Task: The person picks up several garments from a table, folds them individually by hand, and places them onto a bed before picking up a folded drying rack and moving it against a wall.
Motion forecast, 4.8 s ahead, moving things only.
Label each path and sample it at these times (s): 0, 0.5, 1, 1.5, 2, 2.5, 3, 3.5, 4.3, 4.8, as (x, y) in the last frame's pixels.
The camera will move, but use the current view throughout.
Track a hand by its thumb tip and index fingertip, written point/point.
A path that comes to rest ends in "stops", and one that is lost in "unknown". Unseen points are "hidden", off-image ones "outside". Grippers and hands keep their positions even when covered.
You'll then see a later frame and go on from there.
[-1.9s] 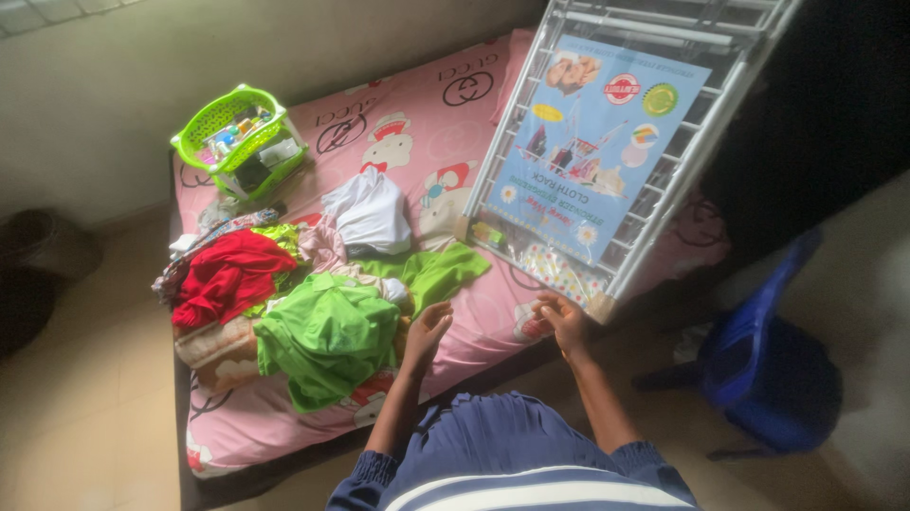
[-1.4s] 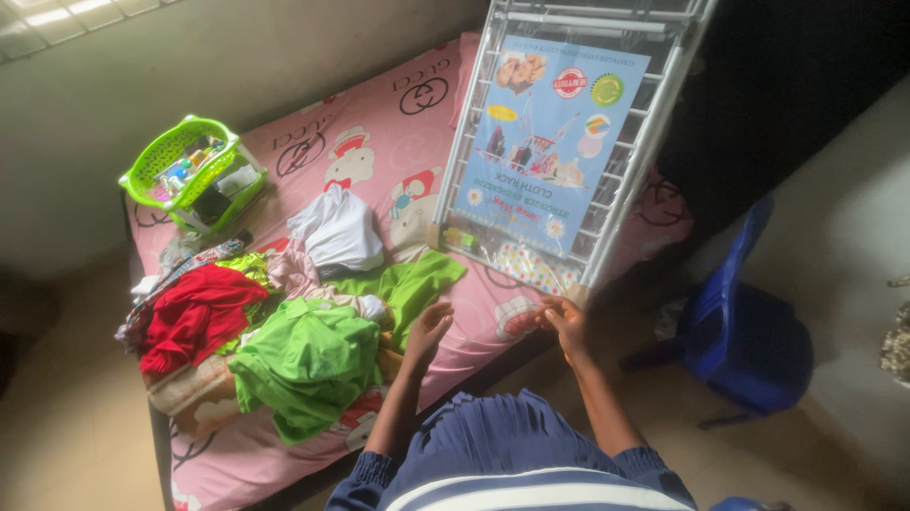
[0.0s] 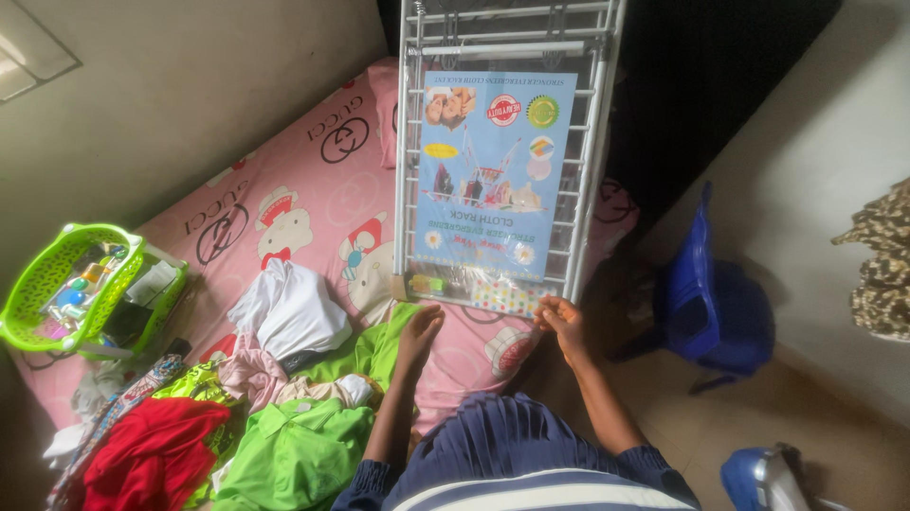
folded white drying rack in plastic wrap: (505, 68) (505, 68) (507, 62) (505, 61) (504, 60) (505, 53) (508, 63) (513, 70) (509, 76) (519, 80)
left hand: (439, 322)/(438, 307) (425, 312)/(423, 301) (421, 300)/(421, 289) (429, 275)/(426, 264) (429, 241)/(426, 232) (430, 208)/(425, 199) (439, 211)/(433, 204) (438, 221)/(430, 213) (435, 232)/(425, 225) (438, 231)/(429, 225)
right hand: (545, 310)/(541, 299) (537, 302)/(532, 291) (539, 284)/(534, 274) (549, 246)/(544, 237) (570, 179)/(565, 172) (598, 95)/(594, 86) (600, 51)/(617, 21) (608, 34)/(630, 18) (600, 47)/(622, 24) (617, 61)/(641, 36)

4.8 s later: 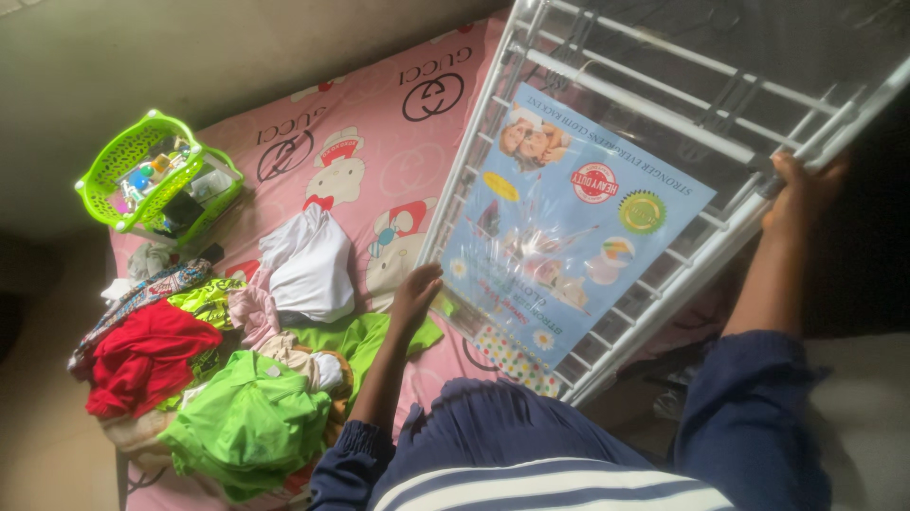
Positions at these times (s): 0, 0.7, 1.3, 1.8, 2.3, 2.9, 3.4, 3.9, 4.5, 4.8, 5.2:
folded white drying rack in plastic wrap: (633, 125) (631, 120) (625, 117) (610, 126) (586, 145) (590, 159) (595, 167) (597, 173) (569, 229) (553, 240) (531, 270)
left hand: (440, 282)/(437, 266) (453, 235)/(452, 219) (467, 167)/(463, 151) (465, 92)/(454, 68) (436, 61)/(415, 48) (439, 39)/(429, 33) (448, 47)/(442, 41) (445, 54)/(440, 49) (401, 100)/(398, 84) (377, 122)/(373, 97) (339, 153)/(341, 123)
right hand: (773, 166)/(834, 141) (784, 177)/(859, 143) (787, 184)/(869, 145) (790, 194)/(877, 142) (767, 227)/(850, 183) (767, 250)/(862, 205) (774, 261)/(872, 210) (776, 277)/(884, 242) (765, 340)/(857, 305) (762, 348)/(838, 324) (761, 370)/(827, 349)

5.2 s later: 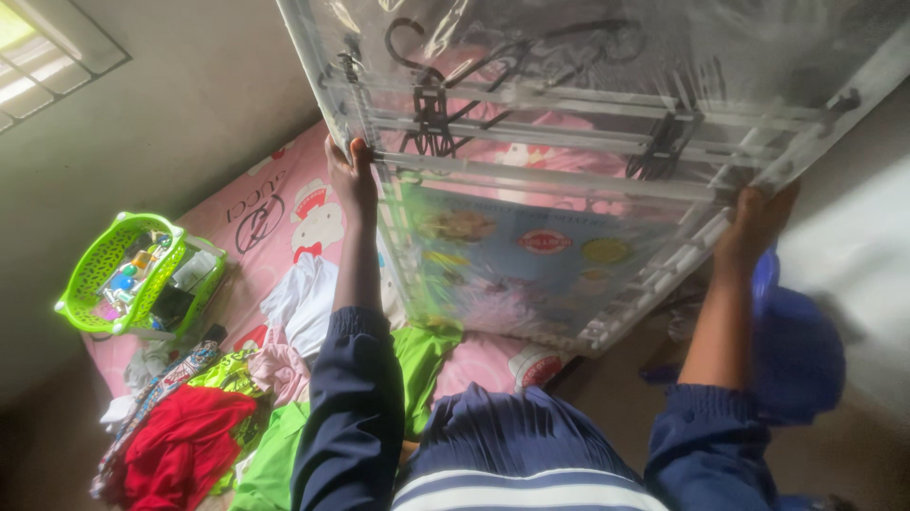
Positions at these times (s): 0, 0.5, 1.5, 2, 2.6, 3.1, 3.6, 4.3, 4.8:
folded white drying rack in plastic wrap: (543, 185) (557, 185) (596, 192) (572, 224) (563, 274) (557, 315) (526, 318) (511, 334) (522, 333)
left hand: (357, 140)/(345, 127) (368, 147)/(350, 131) (423, 158)/(380, 148) (396, 239)/(347, 228) (380, 340)/(320, 323) (361, 395)/(317, 376) (319, 424)/(292, 400) (292, 464)/(251, 435) (315, 459)/(278, 441)
right hand: (750, 191)/(788, 160) (759, 191)/(789, 166) (765, 167)/(760, 162) (740, 176)/(734, 165) (734, 190)/(729, 168) (729, 217)/(730, 192) (700, 207)/(701, 184) (683, 201)/(671, 188) (684, 191)/(670, 182)

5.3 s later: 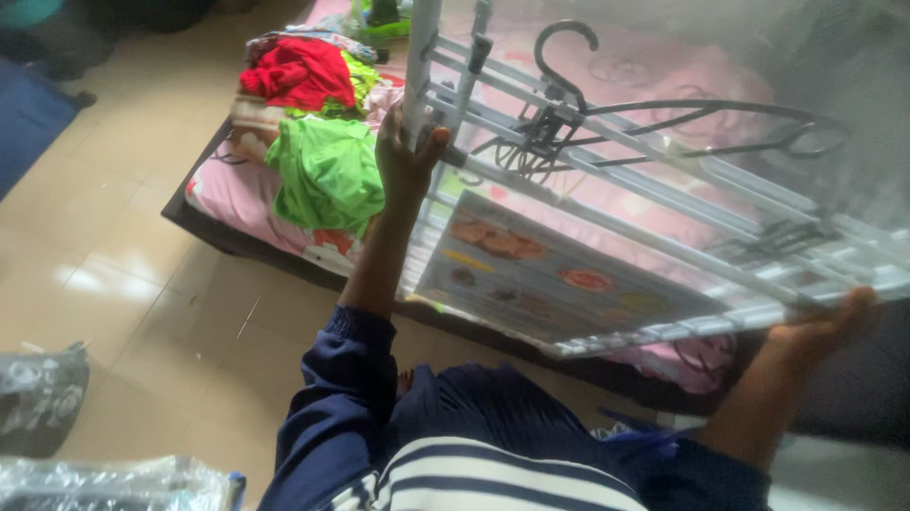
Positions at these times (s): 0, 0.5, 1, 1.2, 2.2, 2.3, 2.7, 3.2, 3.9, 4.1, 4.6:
folded white drying rack in plastic wrap: (614, 234) (527, 213) (411, 218) (373, 226) (262, 247) (259, 248) (243, 231) (178, 217) (127, 221) (84, 221) (34, 210)
left hand: (447, 131)/(416, 102) (303, 162)/(286, 150) (161, 285)/(133, 265) (129, 332)/(99, 316) (42, 413)/(34, 397) (45, 412)/(35, 396) (36, 398)/(52, 387) outside outside outside outside
right hand: (866, 294)/(857, 274) (764, 214)/(767, 201) (596, 120)/(603, 104) (537, 111)/(545, 89) (389, 98)/(386, 81) (387, 102)/(382, 77) (352, 89)/(348, 65) (304, 67)/(301, 34) (238, 66)/(223, 63) (203, 49)/(197, 49) (161, 40)/(156, 57)

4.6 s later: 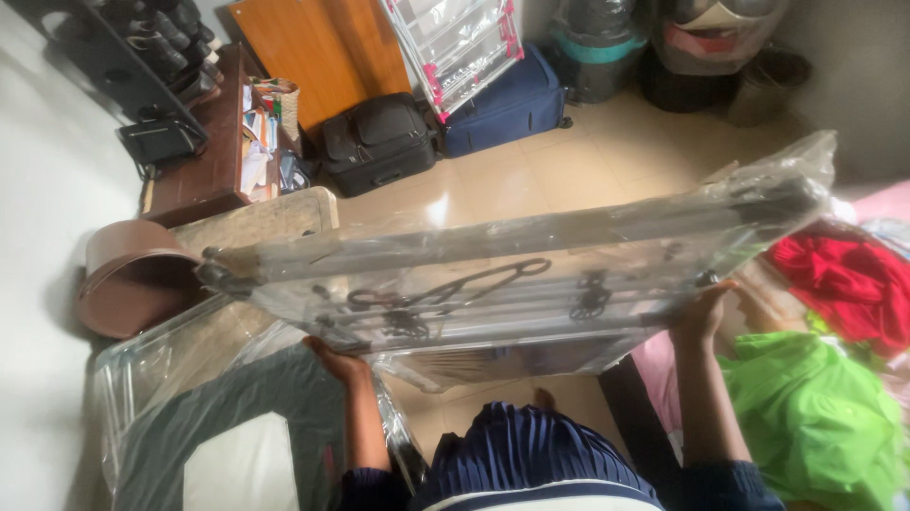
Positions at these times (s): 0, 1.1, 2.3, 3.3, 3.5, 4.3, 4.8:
folded white drying rack in plastic wrap: (518, 329) (541, 226) (523, 178) (534, 173) (553, 155) (574, 128) (553, 108)
left hand: (302, 343)/(312, 319) (342, 265)/(344, 250) (349, 168)/(358, 160) (398, 123)/(411, 123) (420, 104)/(430, 103) (458, 73)/(466, 75) (468, 45)/(478, 50)
right hand: (743, 283)/(697, 264) (734, 142)/(704, 137) (748, 120)/(723, 118) (738, 175)/(727, 172) (752, 163)/(742, 162) (761, 141)/(757, 147) (713, 151)/(714, 147)

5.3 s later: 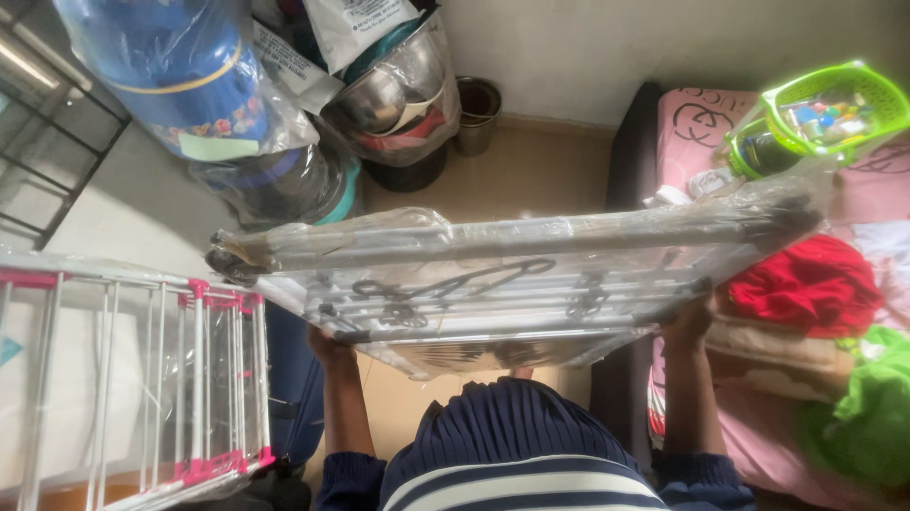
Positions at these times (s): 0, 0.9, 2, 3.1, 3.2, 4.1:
folded white drying rack in plastic wrap: (503, 326) (536, 213) (525, 136) (547, 72) (547, 66) (548, 21)
left hand: (311, 309)/(325, 306) (361, 197)/(372, 196) (376, 101)/(386, 104) (411, 30)/(417, 34) (414, 25)/(421, 30) outside
right hand: (707, 276)/(691, 276) (709, 194)/(699, 186) (704, 128)/(690, 130) (704, 85)/(684, 94) (701, 72)/(693, 79) (683, 9)/(671, 12)

